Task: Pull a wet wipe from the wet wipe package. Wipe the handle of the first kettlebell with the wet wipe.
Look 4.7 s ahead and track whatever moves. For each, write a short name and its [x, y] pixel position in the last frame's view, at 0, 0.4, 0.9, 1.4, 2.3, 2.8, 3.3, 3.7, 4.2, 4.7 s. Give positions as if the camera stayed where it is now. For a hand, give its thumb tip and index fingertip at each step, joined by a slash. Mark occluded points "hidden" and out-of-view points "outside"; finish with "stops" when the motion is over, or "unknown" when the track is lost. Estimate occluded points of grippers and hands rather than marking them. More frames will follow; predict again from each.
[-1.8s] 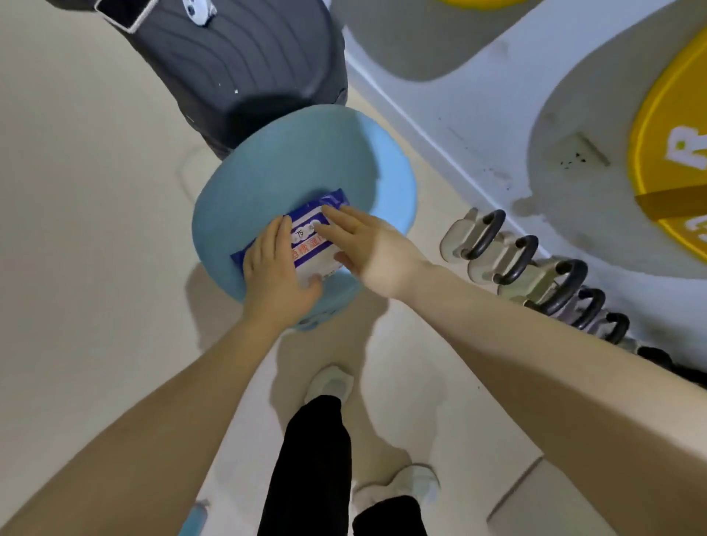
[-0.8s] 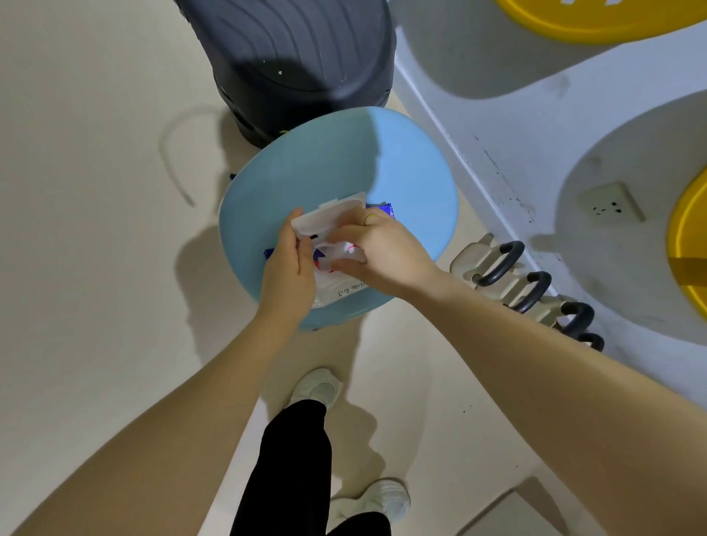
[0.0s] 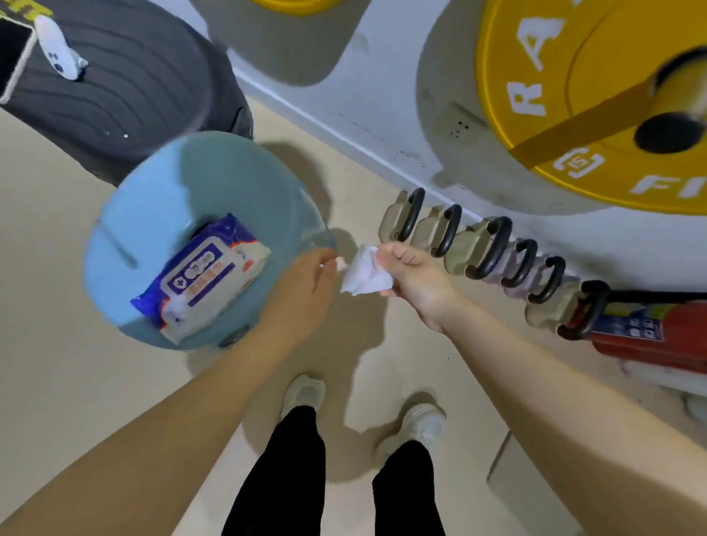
white wet wipe: [365, 273] [475, 283] [416, 253] [428, 238] [411, 218] [402, 232] [402, 214] [403, 226] [404, 241] [410, 224]
left hand: [332, 258]/[336, 263] [468, 272]/[473, 280] [406, 245]/[409, 249] [396, 233]/[406, 234] [375, 221]/[391, 229] [368, 227]/[383, 232] [381, 228]/[392, 231] [402, 228]/[408, 222] [403, 232]/[408, 231] [399, 225]/[406, 229]
right hand: [375, 252]/[366, 261] [480, 270]/[475, 276] [420, 248]/[418, 255] [428, 233]/[425, 239] [396, 227]/[407, 210] [398, 240]/[399, 237] [400, 229]/[406, 212] [413, 222]/[403, 216] [398, 241]/[410, 225] [396, 234]/[412, 218]

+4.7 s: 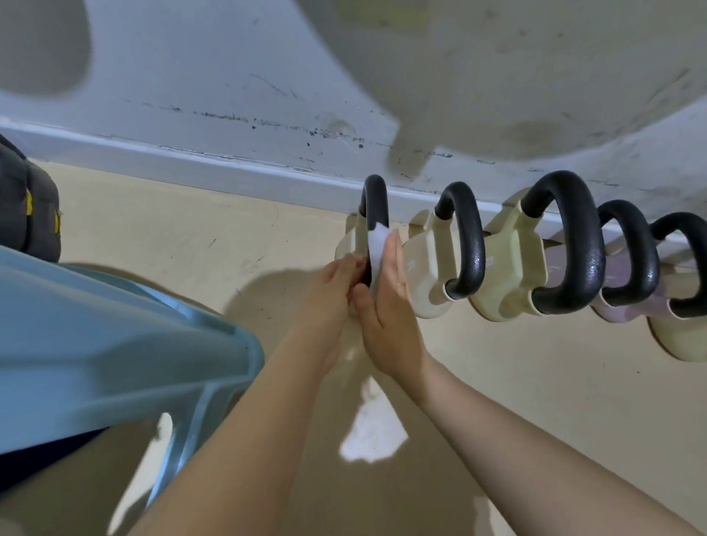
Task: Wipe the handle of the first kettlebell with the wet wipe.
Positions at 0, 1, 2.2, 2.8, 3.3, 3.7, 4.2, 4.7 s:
white wet wipe: [378, 245] [381, 265] [375, 202] [377, 224] [374, 204] [372, 189] [372, 180] hidden
cream kettlebell with black handle: [365, 234] [365, 243] [380, 260] [383, 263] [366, 248] [372, 246] stops
left hand: [355, 255]/[375, 261] [326, 265]/[368, 263] [393, 223]/[396, 234] [400, 254]/[404, 251] [365, 210]/[377, 238] [369, 205]/[379, 232] [367, 202]/[376, 231] [372, 209]/[388, 230]
right hand: [357, 278]/[379, 232] [371, 273]/[368, 245] [369, 195]/[372, 213] [388, 195]/[368, 215] [364, 197]/[360, 202] [378, 172]/[355, 197] [369, 187]/[354, 187] [388, 236]/[360, 248]

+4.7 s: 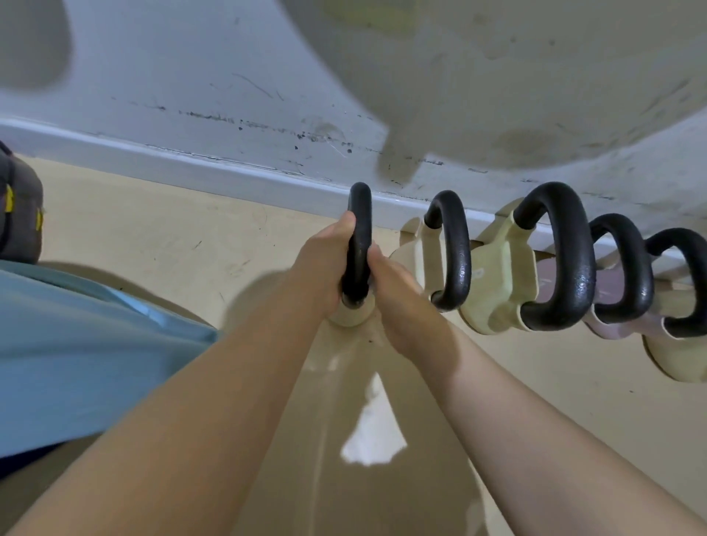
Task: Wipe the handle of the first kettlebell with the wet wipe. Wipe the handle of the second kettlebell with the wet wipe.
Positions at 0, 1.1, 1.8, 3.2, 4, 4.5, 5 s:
white wet wipe: hidden [450, 329] [503, 305] [442, 280] [445, 251] [460, 245] [466, 203]
cream kettlebell with black handle: [435, 252] [435, 252] [435, 252] [435, 252] [435, 252] [435, 252] [439, 267]
left hand: [355, 216]/[372, 239] [407, 285]/[423, 299] [451, 271]/[459, 284] [411, 264]/[432, 273] [399, 259]/[437, 281] [421, 250]/[441, 254] [432, 227]/[464, 243]
right hand: [371, 245]/[342, 256] [473, 326]/[463, 321] [530, 253]/[526, 277] [439, 288]/[440, 273] [426, 309]/[430, 277] [445, 267]/[449, 220] [436, 220]/[415, 224]

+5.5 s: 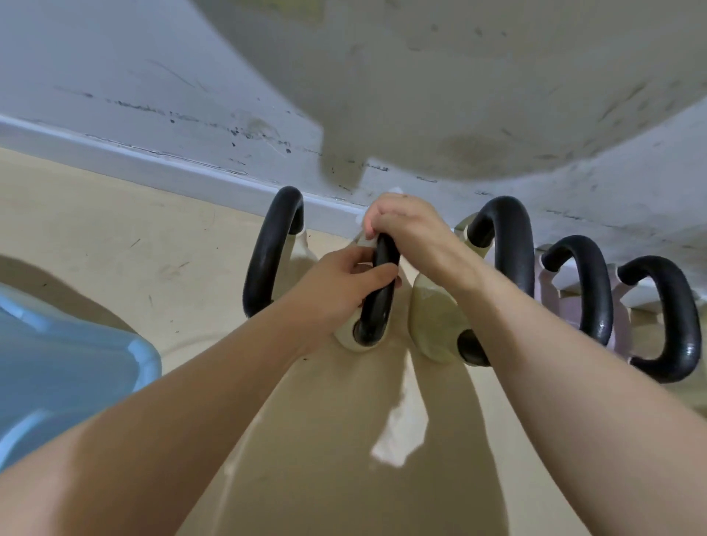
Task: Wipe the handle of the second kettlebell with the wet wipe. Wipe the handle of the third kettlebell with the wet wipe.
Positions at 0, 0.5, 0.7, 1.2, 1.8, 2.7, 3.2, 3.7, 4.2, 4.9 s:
white wet wipe: [393, 195] [383, 216] [400, 218] [390, 229] [395, 291] [368, 300] [368, 300] [376, 296] [597, 352] [520, 347]
cream kettlebell with black handle: [373, 287] [377, 285] [374, 282] [371, 275] [372, 277] [372, 267] stops
left hand: [396, 264]/[403, 261] [393, 279]/[402, 264] [390, 268]/[405, 259] [388, 255]/[398, 242] [341, 274]/[362, 277] [328, 266]/[355, 286] [315, 274]/[352, 291] [321, 285]/[349, 301] [450, 305]/[468, 282] [498, 344]/[492, 310]
right hand: [378, 227]/[371, 236] [395, 208]/[374, 205] [397, 211]/[379, 222] [400, 219]/[370, 237] [393, 290]/[362, 290] [344, 297]/[358, 293] [350, 294]/[404, 263] [372, 288]/[381, 269] [646, 344]/[614, 338] [527, 334]/[489, 346]

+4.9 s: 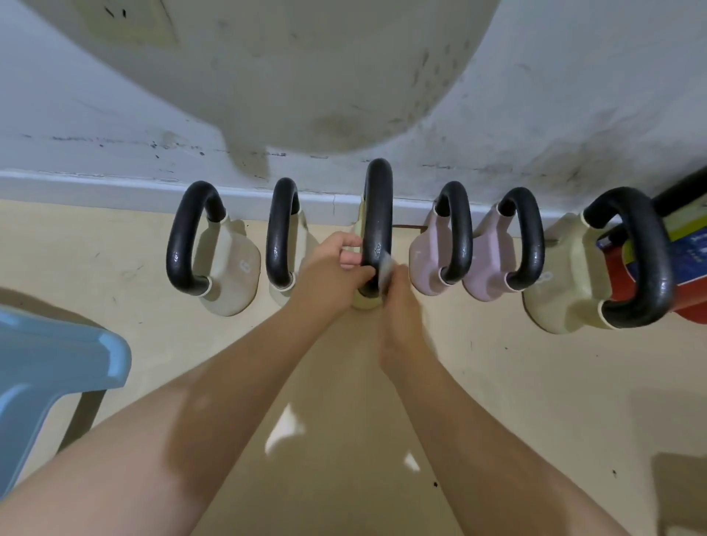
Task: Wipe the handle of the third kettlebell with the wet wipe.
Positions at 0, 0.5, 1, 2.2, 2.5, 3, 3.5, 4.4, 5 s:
white wet wipe: [386, 271] [378, 283] [377, 246] [374, 242] [376, 282] [372, 203] [378, 153] [417, 192] [382, 164]
large pale green kettlebell with black handle: [374, 232] [374, 232] [374, 232] [374, 232] [374, 232] [374, 232] [371, 244] [400, 257] [378, 234]
left hand: [369, 272]/[365, 247] [370, 268]/[369, 250] [328, 255]/[340, 257] [345, 295]/[353, 313] [341, 260]/[354, 266] [334, 237]/[348, 245] [400, 208]/[385, 217] [417, 273]/[423, 253] [396, 218]/[399, 223]
right hand: [388, 260]/[363, 274] [366, 277]/[370, 247] [384, 282]/[372, 246] [365, 288]/[364, 241] [367, 281]/[359, 282] [364, 212]/[357, 199] [376, 180]/[362, 195] [416, 182]/[409, 193] [387, 160]/[391, 151]

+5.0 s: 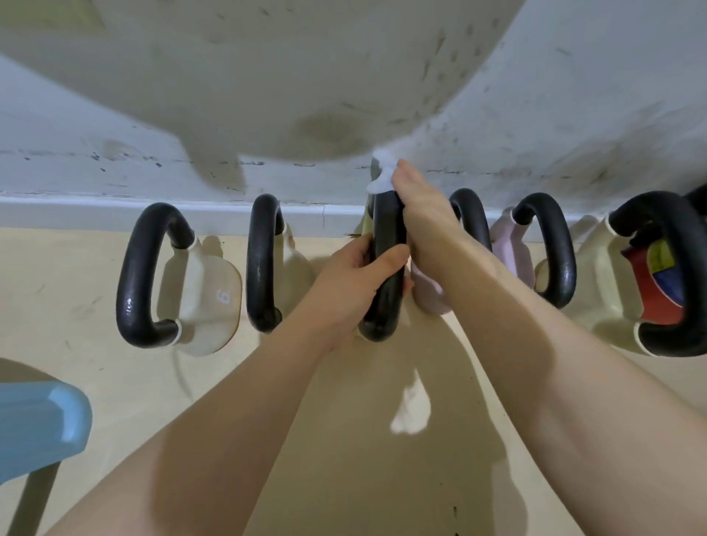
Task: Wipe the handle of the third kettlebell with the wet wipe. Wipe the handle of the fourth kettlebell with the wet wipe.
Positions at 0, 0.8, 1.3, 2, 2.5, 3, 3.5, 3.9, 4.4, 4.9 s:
white wet wipe: [382, 175] [378, 225] [386, 278] [371, 303] [390, 286] [410, 269] [424, 337] [502, 398] [523, 352] [484, 289]
left hand: [406, 247]/[410, 251] [372, 238]/[393, 246] [315, 279]/[352, 291] [333, 292]/[353, 281] [368, 278]/[388, 247] [379, 299]/[367, 251] [379, 297]/[375, 248] [516, 407]/[504, 413] [505, 350]/[505, 347] [487, 275]/[481, 277]
right hand: [390, 171]/[392, 157] [380, 244]/[362, 256] [377, 281]/[371, 282] [367, 301]/[399, 263] [401, 283]/[396, 248] [404, 271]/[382, 264] [445, 310]/[414, 307] [542, 349]/[507, 350] [523, 337]/[515, 340] [487, 285]/[465, 272]

